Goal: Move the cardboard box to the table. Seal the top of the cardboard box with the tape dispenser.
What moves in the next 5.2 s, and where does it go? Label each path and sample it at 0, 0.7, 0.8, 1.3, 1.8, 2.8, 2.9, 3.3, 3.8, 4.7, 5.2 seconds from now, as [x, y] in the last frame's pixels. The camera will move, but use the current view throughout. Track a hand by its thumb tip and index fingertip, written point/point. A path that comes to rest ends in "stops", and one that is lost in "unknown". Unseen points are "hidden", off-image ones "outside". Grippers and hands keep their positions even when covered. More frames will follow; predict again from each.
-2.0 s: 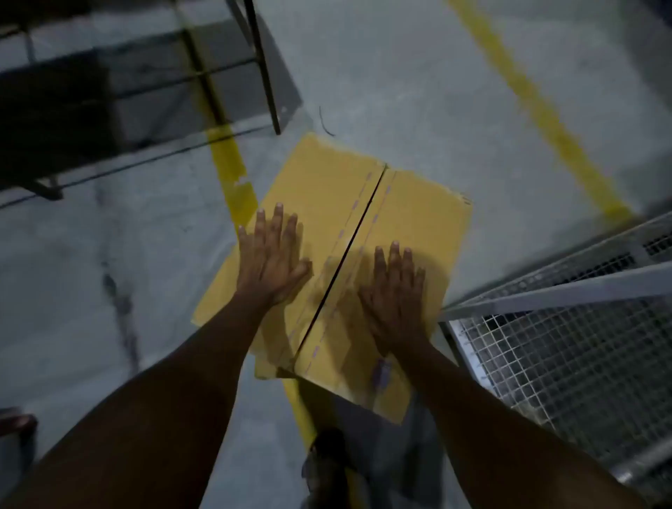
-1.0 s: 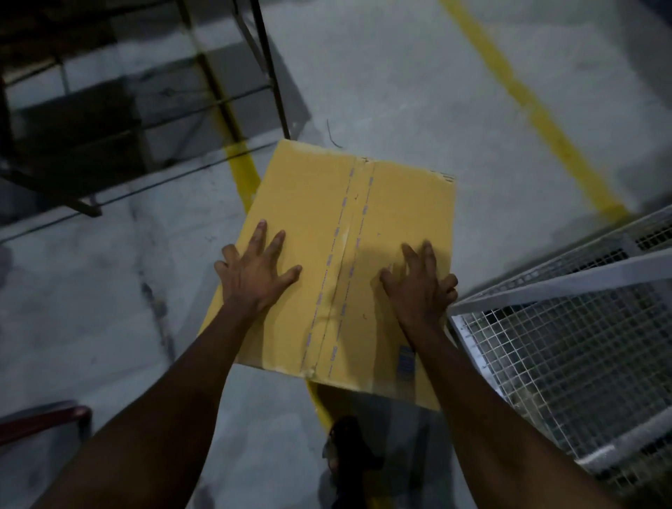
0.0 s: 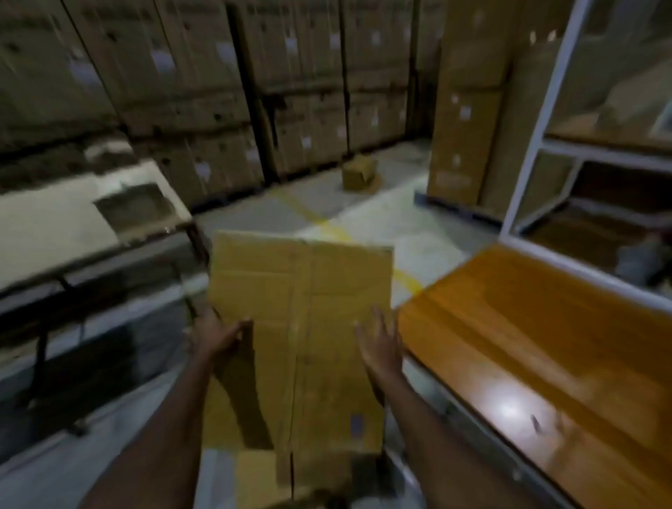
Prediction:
yellow-brown cardboard box: [297, 341] [322, 289] [353, 279] [552, 385] [561, 405] [600, 387] [608, 386] [642, 391] [622, 378] [659, 420] outside
left hand: [253, 320]/[211, 308] [291, 248]/[264, 219] [317, 238]/[288, 208] [517, 336]/[476, 296] outside outside outside outside outside [577, 311]/[579, 287] [585, 286]/[593, 271]
right hand: [350, 330]/[373, 312] [368, 270]/[388, 253] [398, 255]/[418, 238] [619, 338]/[630, 323] outside outside outside outside outside outside outside

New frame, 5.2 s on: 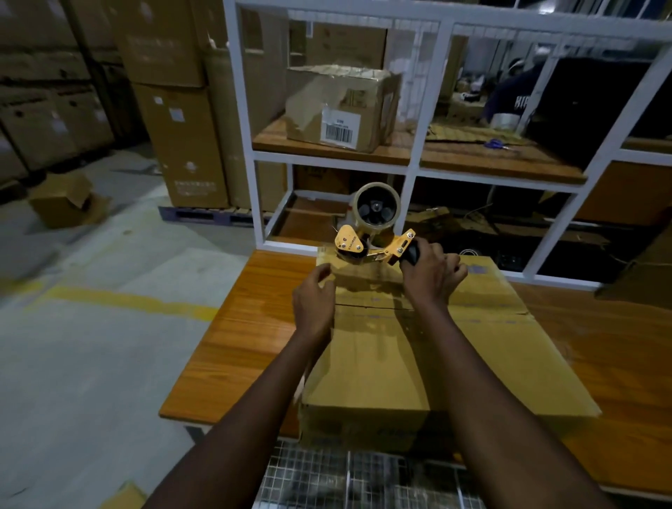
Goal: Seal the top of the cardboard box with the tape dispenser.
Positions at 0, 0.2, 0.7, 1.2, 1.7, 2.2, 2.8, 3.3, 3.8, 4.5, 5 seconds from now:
yellow and black tape dispenser: [377, 229] [377, 222] [386, 219] [380, 222] [379, 224] [381, 231] [371, 255] [367, 273] [370, 275] [368, 279] [426, 285]
left hand: [329, 279]/[329, 264] [339, 261]/[343, 247] [345, 275]/[353, 262] [341, 277]/[341, 268] [349, 278]/[351, 273] [333, 274]/[330, 260] [293, 291]/[297, 296] [300, 307]/[304, 315] [314, 301]/[308, 284] [328, 315]/[318, 290] [327, 312]/[324, 288]
right hand: [405, 261]/[417, 245] [403, 256]/[415, 240] [413, 250]/[424, 234] [410, 252]/[420, 235] [410, 254]/[421, 237] [411, 261]/[419, 246] [402, 282]/[408, 263] [401, 298]/[405, 273] [402, 302]/[407, 276] [402, 302]/[406, 279] [459, 305]/[462, 284]

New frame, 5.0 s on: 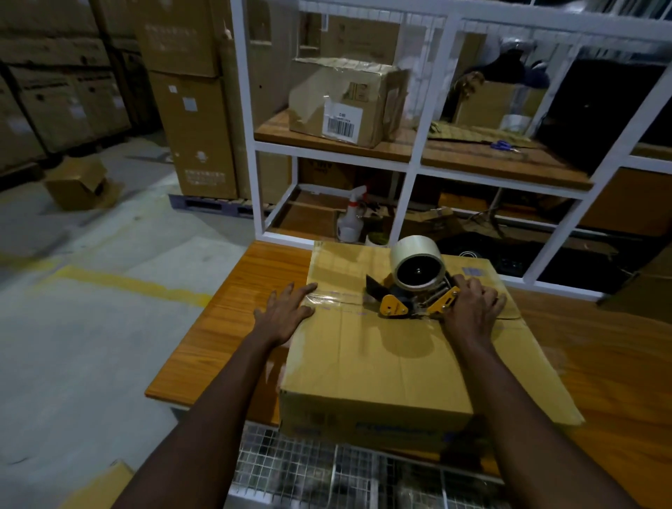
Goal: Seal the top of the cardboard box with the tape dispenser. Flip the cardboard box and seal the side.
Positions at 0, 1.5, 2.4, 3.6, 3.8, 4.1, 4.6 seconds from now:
yellow and black tape dispenser: [417, 283] [490, 295] [545, 302] [559, 329] [540, 336] [527, 334] [531, 343]
left hand: [315, 304]/[314, 281] [350, 310]/[330, 283] [442, 328]/[418, 298] [517, 347]/[479, 303] [517, 348]/[480, 304] stops
right hand: [449, 305]/[453, 284] [528, 317]/[534, 294] [583, 331]/[590, 304] [573, 365]/[594, 342] [572, 372]/[581, 348] [559, 377]/[566, 354] [550, 389]/[558, 373]

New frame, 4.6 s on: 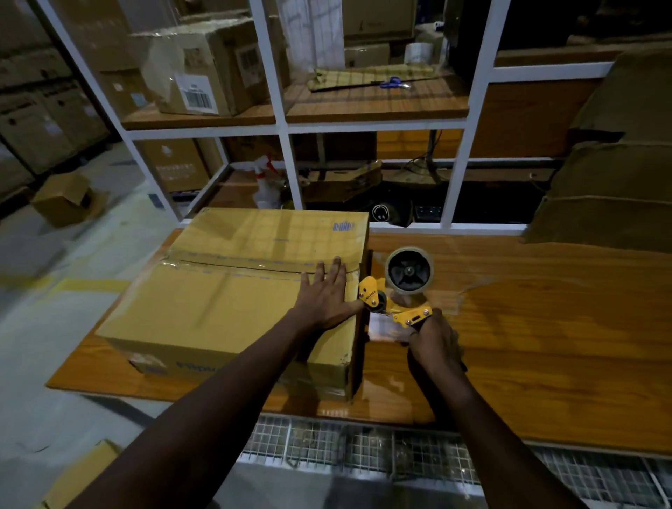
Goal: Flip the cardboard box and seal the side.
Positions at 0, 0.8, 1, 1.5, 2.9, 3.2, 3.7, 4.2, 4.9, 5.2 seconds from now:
yellow-brown cardboard box: [250, 296] [250, 296] [250, 296] [213, 291] [274, 349] [288, 353] [247, 328] [249, 312] [264, 303] [264, 303]
yellow and black tape dispenser: [403, 290] [419, 216] [361, 203] [258, 200] [303, 235] [313, 256] [292, 245] [265, 251] [225, 222] [227, 223]
left hand: [365, 300]/[341, 262] [337, 281]/[331, 253] [273, 272]/[268, 249] [168, 267]/[170, 242] [225, 384]/[222, 344] [230, 388]/[215, 358] [246, 375]/[225, 347] [200, 349]/[190, 311] [110, 275]/[134, 253] [115, 297]/[141, 274]
right hand: [417, 333]/[430, 316] [434, 256]/[447, 247] [381, 236]/[391, 230] [273, 231]/[286, 224] [322, 277]/[337, 268] [334, 300]/[344, 291] [322, 289]/[335, 278] [284, 298]/[300, 284] [244, 273]/[260, 260] [241, 274]/[257, 263]

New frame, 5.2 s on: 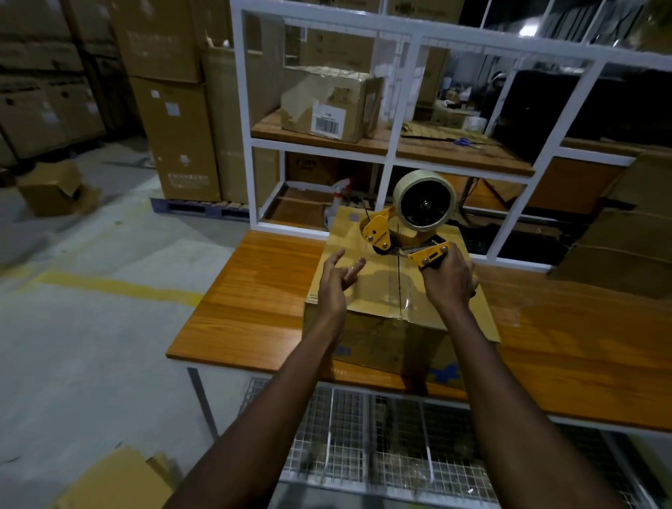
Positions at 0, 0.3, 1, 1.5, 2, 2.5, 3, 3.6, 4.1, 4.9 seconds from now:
yellow and black tape dispenser: [418, 220] [413, 221] [386, 243] [369, 263] [367, 277] [365, 279] [363, 281] [419, 297] [426, 300] [493, 315]
left hand: [341, 263]/[343, 251] [347, 269]/[353, 275] [335, 277]/[332, 263] [282, 291]/[281, 279] [302, 300]/[300, 299] [307, 322]/[312, 301] [318, 317]/[311, 295] [312, 320]/[310, 299] [373, 338]/[366, 296] [435, 362]/[423, 311]
right hand: [425, 261]/[436, 254] [422, 262]/[433, 254] [407, 274]/[416, 268] [395, 291]/[403, 281] [400, 306]/[408, 285] [398, 306]/[407, 286] [400, 306]/[408, 287] [462, 324]/[471, 302] [475, 332]/[477, 308] [546, 344]/[542, 325]

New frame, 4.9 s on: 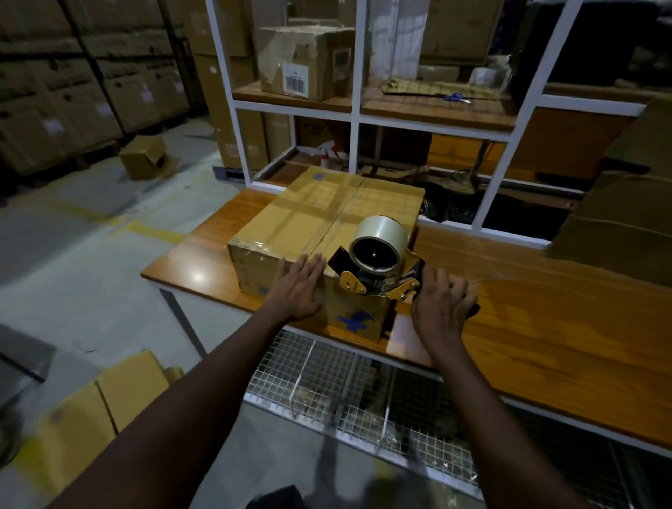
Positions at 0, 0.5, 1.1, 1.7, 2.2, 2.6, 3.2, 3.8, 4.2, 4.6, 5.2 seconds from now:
yellow and black tape dispenser: [378, 263] [413, 284] [437, 309] [428, 322] [445, 315] [450, 350] [474, 264] [335, 205] [308, 203] [311, 201] [315, 197]
left hand: [323, 302]/[323, 256] [344, 293]/[341, 255] [360, 307]/[355, 263] [367, 313]/[357, 263] [362, 309]/[356, 263] [358, 304]/[356, 261] [385, 325]/[398, 292] [220, 240]/[204, 227] [252, 265]/[231, 244] [242, 249]/[240, 247] [239, 243]/[229, 248]
right hand: [427, 297]/[427, 278] [457, 324]/[464, 296] [462, 355]/[477, 334] [407, 365]/[438, 353] [452, 362]/[471, 352] [462, 398]/[479, 383] [482, 309]/[501, 299] [354, 240]/[367, 229] [323, 239]/[331, 230] [323, 238]/[333, 228] [324, 236]/[336, 226]

